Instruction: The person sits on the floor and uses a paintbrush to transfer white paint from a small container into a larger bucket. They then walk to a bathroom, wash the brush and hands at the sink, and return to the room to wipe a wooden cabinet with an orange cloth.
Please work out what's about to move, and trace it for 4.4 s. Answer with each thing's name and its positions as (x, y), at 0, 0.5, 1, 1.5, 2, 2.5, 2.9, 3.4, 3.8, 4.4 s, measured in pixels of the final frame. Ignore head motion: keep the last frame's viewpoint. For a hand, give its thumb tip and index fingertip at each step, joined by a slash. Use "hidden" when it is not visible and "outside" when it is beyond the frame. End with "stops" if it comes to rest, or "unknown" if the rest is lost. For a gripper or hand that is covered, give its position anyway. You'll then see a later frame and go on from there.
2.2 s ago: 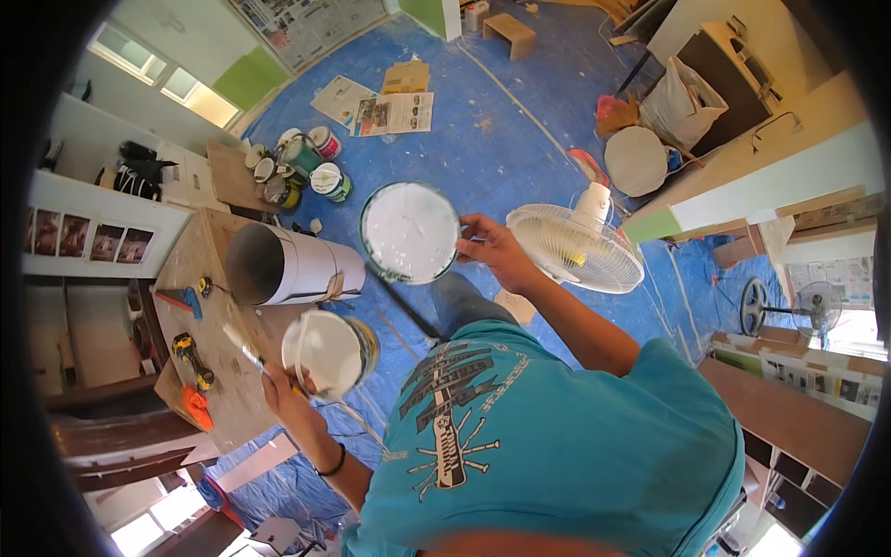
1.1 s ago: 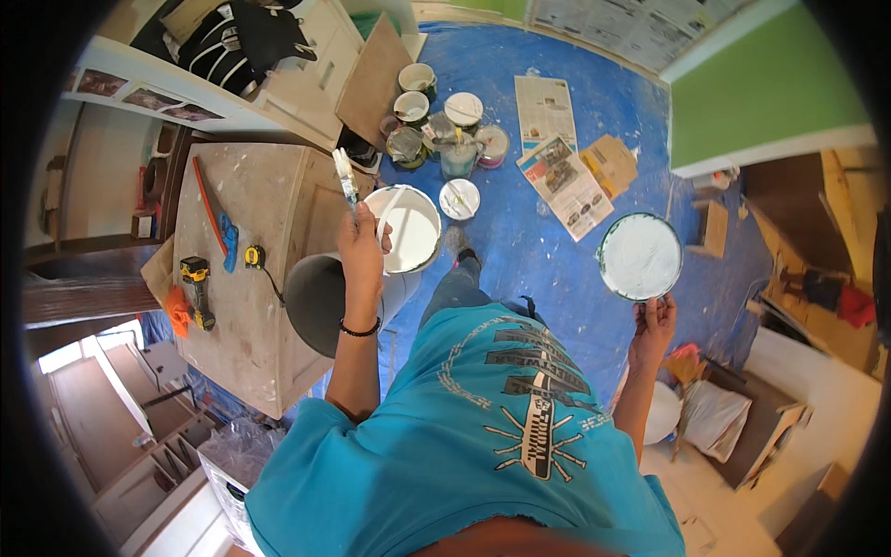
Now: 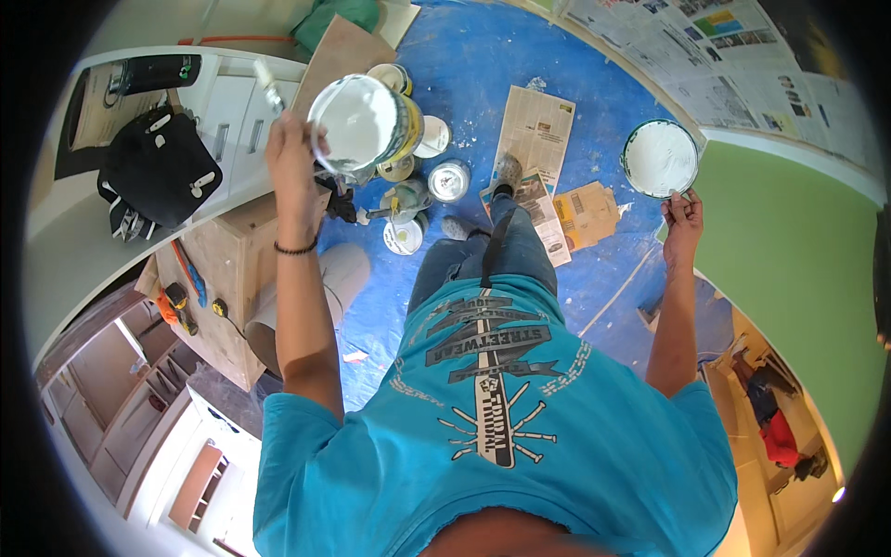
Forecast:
small paintbrush: (271, 93) (382, 41) (414, 59) (458, 74) (489, 150) (489, 163) (482, 161) (478, 159) (479, 158) (467, 165)
green lid with paint-coated underside: (660, 159) (622, 139) (605, 67) (543, 33) (423, 72) (427, 79) stops
green and yellow bucket of white paint: (362, 125) (422, 74) (428, 76) (426, 86) stops
green and yellow bucket of pale greenish paint: (429, 136) (429, 136) (429, 136) (429, 136) (429, 136) (429, 136) (429, 136) (429, 136) (429, 136) (460, 113)
white bucket lid: (432, 136) (432, 136) (432, 136) (432, 136) (432, 136) (432, 136) (432, 136) (432, 136) (432, 136) (466, 107)
left hand: (289, 115)/(307, 124) (393, 56)/(400, 67) (420, 67)/(421, 79) (462, 84)/(459, 87) (493, 157)/(484, 152) (492, 170)/(488, 168) (486, 169)/(484, 169) (482, 167)/(482, 170) (484, 165)/(480, 165) (472, 171)/(475, 175)
right hand: (672, 198)/(681, 190) (642, 157)/(648, 153) (622, 72)/(626, 67) (555, 38)/(557, 31) (443, 81)/(440, 80) (446, 94)/(442, 94) (420, 98)/(413, 60) (422, 100)/(413, 61) (414, 99)/(409, 67) (417, 113)/(421, 118)

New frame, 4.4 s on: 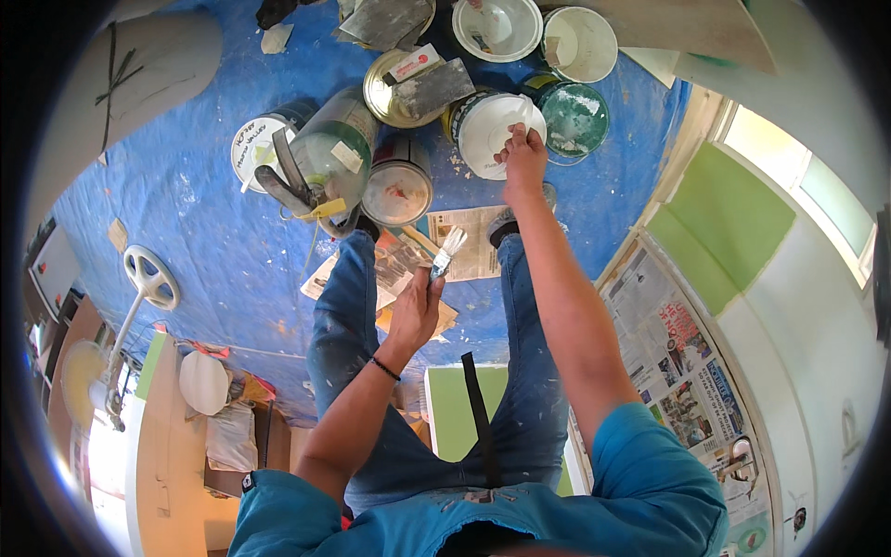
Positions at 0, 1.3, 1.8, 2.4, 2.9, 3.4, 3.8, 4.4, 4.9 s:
small paintbrush: (443, 258) (441, 256) (441, 255) (430, 247) (427, 241) (426, 237) (430, 256) (480, 257) (436, 217)
green and yellow bucket of pale greenish paint: (491, 131) (499, 188) (496, 193) (494, 194) (495, 196) (501, 197) stops
white bucket lid: (501, 135) (505, 203) (502, 206) (499, 209) (502, 212) (511, 218) (513, 226) (596, 160) (579, 128)
left hand: (440, 279)/(432, 276) (441, 277)/(431, 275) (442, 275)/(430, 274) (432, 270)/(423, 276) (429, 265)/(420, 273) (431, 263)/(421, 267) (435, 282)/(426, 285) (483, 283)/(474, 276) (446, 246)/(443, 238)
right hand: (517, 122)/(506, 129) (496, 224)/(498, 217) (494, 243)/(498, 238) (510, 193)/(515, 168) (518, 190)/(518, 176) (536, 202)/(537, 188) (537, 222)/(540, 208) (620, 186)/(624, 178) (582, 163)/(591, 153)

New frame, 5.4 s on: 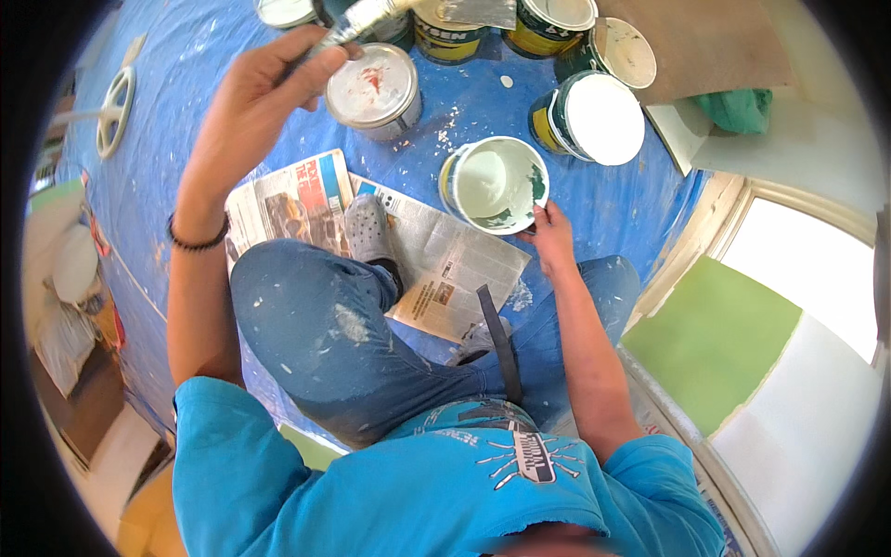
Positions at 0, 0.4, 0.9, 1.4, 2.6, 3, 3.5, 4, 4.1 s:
small paintbrush: (355, 22) (425, 147) (435, 152) (451, 166) (466, 165) (399, 131) (485, 77) (473, 73) (461, 72)
green and yellow bucket of pale greenish paint: (494, 184) (513, 193) (514, 197) (513, 197) (510, 195) (488, 184) (488, 192) stops
left hand: (343, 55)/(349, 66) (407, 163)/(409, 153) (418, 168)/(421, 157) (438, 180)/(443, 169) (441, 173)/(449, 163) (357, 159)/(368, 134) (441, 172)/(428, 102) (414, 160)/(401, 101) (407, 156)/(395, 99)
right hand: (535, 205)/(530, 196) (562, 215)/(553, 208) (562, 220)/(554, 211) (561, 217)/(554, 209) (554, 211)/(548, 201) (513, 197)/(518, 186) (609, 158)/(609, 157) (620, 161)/(621, 151) (622, 167)/(623, 155)

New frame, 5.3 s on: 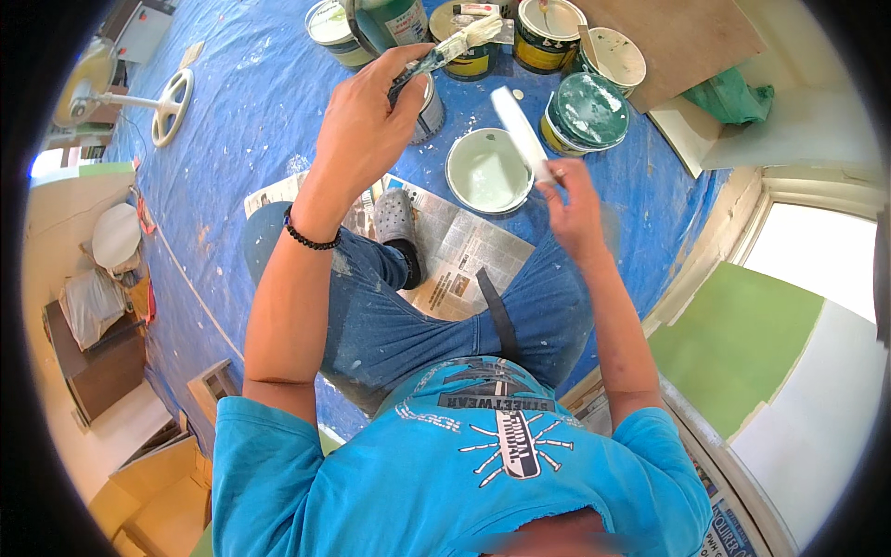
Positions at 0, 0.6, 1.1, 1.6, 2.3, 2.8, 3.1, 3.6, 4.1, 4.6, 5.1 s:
small paintbrush: (448, 50) (460, 81) (476, 94) (529, 132) (456, 152) (432, 143) (481, 121) (480, 121) (470, 141) (445, 147) (480, 110)
white bucket lid: (522, 135) (544, 122) (535, 119) (528, 109) (539, 140) (533, 155) (531, 150) (537, 136) stops
left hand: (422, 80)/(425, 50) (433, 114)/(435, 83) (461, 116)/(463, 87) (502, 145)/(520, 120) (425, 150)/(446, 146) (397, 139)/(422, 141) (438, 124)/(469, 121) (453, 126)/(474, 116) (441, 140)/(453, 139) (416, 147)/(435, 146) (450, 118)/(464, 107)
right hand: (543, 183)/(547, 164) (582, 174)/(587, 156) (562, 180)/(574, 157) (562, 156)/(572, 135) (556, 171)/(564, 159) (545, 182)/(554, 170) (549, 179)/(555, 167) (553, 169)/(559, 157) (537, 169)/(549, 157) (543, 171)/(554, 160) (548, 169)/(554, 158)

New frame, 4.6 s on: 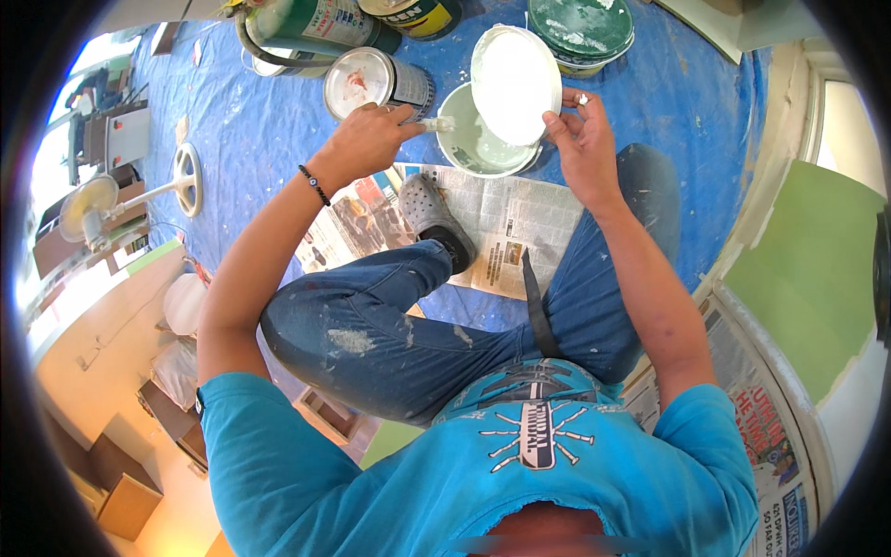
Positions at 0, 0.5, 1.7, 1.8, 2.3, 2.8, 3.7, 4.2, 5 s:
small paintbrush: (429, 124) (434, 76) (432, 133) (423, 134) (449, 52) (469, 131) (421, 134) (474, 86) (462, 90)
left hand: (397, 138)/(419, 128) (402, 102)/(416, 80) (391, 141)/(420, 135) (383, 144)/(415, 134) (410, 81)/(432, 57) (445, 128)/(454, 123) (389, 147)/(411, 137) (440, 106)/(460, 88) (424, 101)/(447, 92)
right hand: (545, 114)/(555, 94) (548, 110)/(552, 92) (545, 118)/(551, 99) (545, 119)/(551, 99) (544, 107)/(546, 89) (536, 108)/(546, 89) (542, 107)/(551, 90) (553, 100)/(554, 86) (550, 96)/(558, 81)

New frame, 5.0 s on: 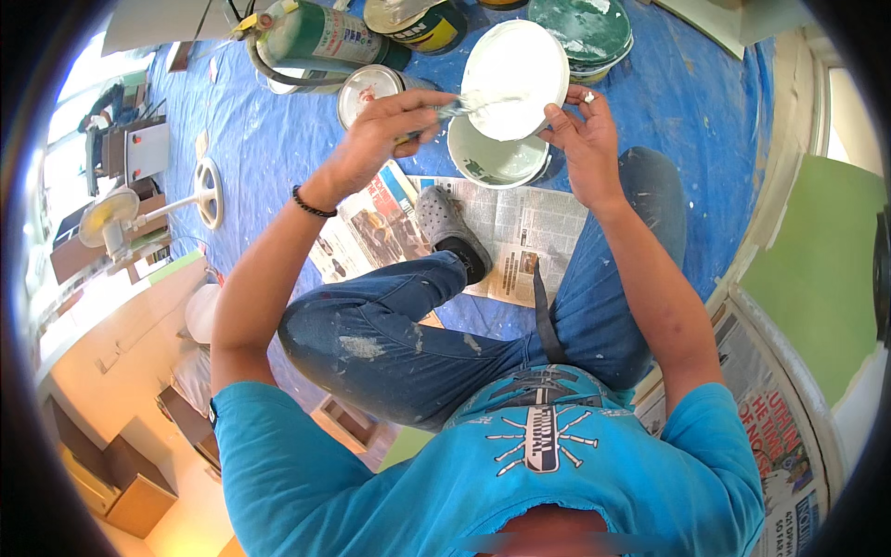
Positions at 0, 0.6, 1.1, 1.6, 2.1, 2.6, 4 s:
small paintbrush: (465, 104) (439, 143) (438, 83) (470, 120) (484, 121) (448, 137) (457, 98)
left hand: (429, 117)/(451, 106) (403, 158)/(427, 147) (405, 112)/(415, 91) (430, 132)/(457, 109) (443, 136)/(456, 119) (411, 152)/(432, 137) (430, 105)/(443, 98)

